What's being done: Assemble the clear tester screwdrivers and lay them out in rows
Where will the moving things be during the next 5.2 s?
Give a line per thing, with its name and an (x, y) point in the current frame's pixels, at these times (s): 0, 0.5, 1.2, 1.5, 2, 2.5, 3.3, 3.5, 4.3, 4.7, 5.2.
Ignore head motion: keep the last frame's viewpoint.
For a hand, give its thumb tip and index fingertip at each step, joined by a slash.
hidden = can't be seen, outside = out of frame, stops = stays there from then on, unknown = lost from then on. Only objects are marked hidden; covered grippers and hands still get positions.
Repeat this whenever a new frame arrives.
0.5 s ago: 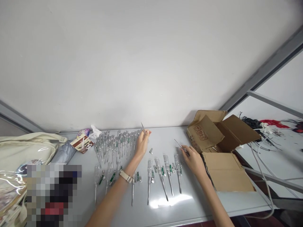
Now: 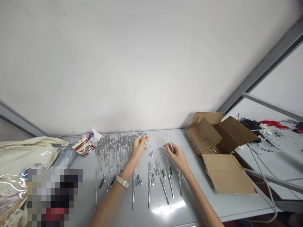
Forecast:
large clear-handled screwdriver: (171, 146) (166, 145) (150, 140) (157, 140) (160, 145) (158, 146) (194, 156) (196, 160) (183, 165) (157, 182) (157, 181)
clear tester screwdriver: (141, 138) (143, 137) (139, 139) (147, 148) (148, 153) (147, 152) (146, 150) stops
clear tester screwdriver: hidden hidden hidden hidden hidden hidden hidden hidden (133, 144) (127, 165) (128, 167)
left hand: (147, 135)/(147, 137) (149, 137)/(148, 140) (143, 139)/(142, 138) (148, 148)/(152, 149) (145, 150)/(151, 153) (143, 149)/(151, 149) (131, 152)/(136, 151) (139, 145)/(141, 145) (133, 147)/(134, 142) (121, 164)/(129, 164) (123, 167)/(132, 166)
right hand: (166, 145)/(165, 148) (162, 145)/(159, 148) (145, 145)/(145, 143) (153, 143)/(151, 143) (156, 150)/(155, 149) (154, 148)/(152, 149) (190, 153)/(187, 150) (192, 162)/(190, 157) (181, 167)/(176, 155) (156, 184)/(147, 174) (155, 182)/(146, 172)

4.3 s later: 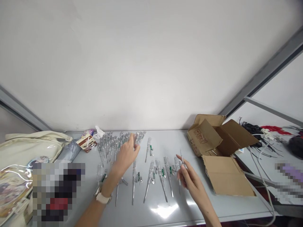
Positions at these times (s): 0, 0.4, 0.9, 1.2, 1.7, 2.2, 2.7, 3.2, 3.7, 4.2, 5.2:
large clear-handled screwdriver: (184, 164) (157, 179) (156, 177) (155, 176) (155, 178) (158, 180) (154, 183) (152, 185) (157, 188) (151, 176) (195, 167)
clear tester screwdriver: (135, 142) (129, 161) (130, 164) (130, 166) (126, 167) (128, 171) (126, 173) (126, 172) (125, 170) (126, 168) (140, 164)
left hand: (135, 145)/(136, 140) (124, 160)/(131, 160) (126, 163)/(134, 162) (126, 165)/(131, 168) (139, 176)/(137, 171) (142, 176)/(133, 178) (138, 175)/(130, 179) (137, 175)/(128, 180) (137, 170)/(129, 177) (137, 168)/(128, 174) (149, 163)/(140, 168)
right hand: (182, 166)/(177, 155) (157, 180)/(148, 171) (156, 178)/(148, 169) (157, 179)/(148, 170) (154, 181)/(150, 186) (160, 185)/(152, 180) (155, 185)/(148, 183) (153, 189)/(149, 190) (149, 177)/(146, 199) (151, 177)/(153, 181) (190, 166)/(193, 159)

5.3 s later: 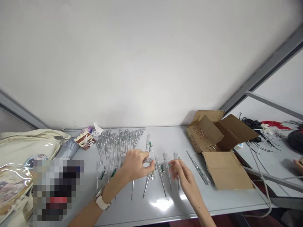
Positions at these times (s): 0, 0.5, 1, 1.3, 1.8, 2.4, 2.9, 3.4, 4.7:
clear tester screwdriver: (143, 160) (147, 152) (161, 139) (164, 132) (165, 132) (162, 142) (160, 142) (159, 143) (157, 142)
small green tester insert: hidden hidden hidden hidden (170, 143) (170, 143) (167, 141) (163, 139) (161, 140)
left hand: (151, 161)/(142, 165) (156, 159)/(151, 158) (166, 141)/(164, 141) (166, 139)/(166, 141) (165, 135)/(169, 136) (163, 133)/(162, 131) (161, 136)/(158, 132) (160, 134)/(158, 131) (152, 134)/(155, 133)
right hand: (175, 161)/(168, 163) (159, 155)/(160, 165) (176, 140)/(176, 147) (175, 141)/(176, 145) (173, 141)/(175, 146) (171, 134)/(171, 136) (166, 135)/(166, 137) (164, 136)/(163, 138) (161, 140)/(160, 141)

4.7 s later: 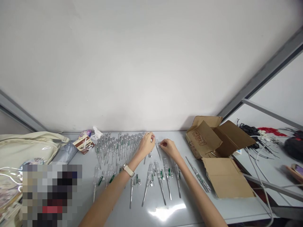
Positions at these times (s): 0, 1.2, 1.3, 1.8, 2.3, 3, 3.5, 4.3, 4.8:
large clear-handled screwdriver: (199, 175) (199, 175) (199, 175) (199, 175) (199, 175) (199, 175) (193, 173) (150, 192) (148, 189)
clear tester screwdriver: hidden hidden (138, 141) (139, 138) (148, 136) (134, 165) (129, 162) (122, 164) (120, 163)
left hand: (152, 138)/(155, 138) (136, 142)/(139, 142) (131, 141)/(135, 142) (121, 151)/(126, 153) (119, 152)/(124, 154) (137, 162)/(141, 161) (130, 161)/(132, 157) (120, 159)/(116, 163) (118, 159)/(116, 164)
right hand: (161, 145)/(160, 146) (165, 143)/(164, 146) (162, 141)/(160, 143) (145, 134)/(143, 136) (159, 135)/(156, 135) (183, 170)/(181, 164) (196, 177)/(197, 178) (154, 196)/(147, 188) (153, 192)/(147, 188)

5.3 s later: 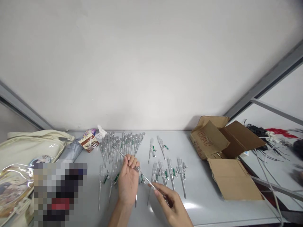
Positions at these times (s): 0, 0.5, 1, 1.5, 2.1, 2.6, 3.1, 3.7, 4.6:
large clear-handled screwdriver: (156, 189) (153, 188) (151, 182) (151, 183) (149, 178) (148, 167) (164, 161) (197, 179) (202, 186)
clear tester screwdriver: (128, 159) (127, 160) (131, 158) (131, 159) (131, 157) (132, 155) (134, 154) (135, 156) (132, 157)
left hand: (129, 156)/(128, 161) (129, 155)/(128, 158) (132, 152)/(131, 158) (131, 153)/(132, 158) (130, 152)/(130, 155) (133, 149)/(131, 150) (132, 151)/(130, 151) (132, 154)/(130, 152) (131, 155)/(130, 153)
right hand: (157, 190)/(153, 184) (155, 194)/(148, 181) (153, 188)/(147, 178) (147, 186)/(149, 192) (149, 176)/(150, 187) (150, 168)/(150, 175) (164, 159)/(162, 164) (196, 174)/(198, 170) (154, 179)/(150, 181)

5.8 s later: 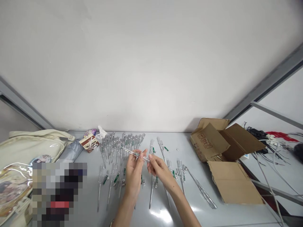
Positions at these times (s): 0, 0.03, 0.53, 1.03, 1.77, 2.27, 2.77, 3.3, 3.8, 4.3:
clear tester screwdriver: (136, 154) (135, 154) (135, 155) (144, 157) (146, 159) (152, 157) (174, 146) (174, 148) (174, 149) (172, 148)
left hand: (142, 155)/(140, 152) (143, 155)/(140, 152) (143, 153)/(140, 151) (155, 157)/(155, 155) (156, 158)/(158, 155) (162, 157)/(163, 154) (177, 144)/(178, 146) (178, 144)/(179, 146) (172, 144)/(180, 147) (172, 143)/(178, 144)
right hand: (150, 154)/(148, 168) (149, 154)/(148, 167) (152, 155)/(151, 161) (154, 150)/(152, 152) unknown

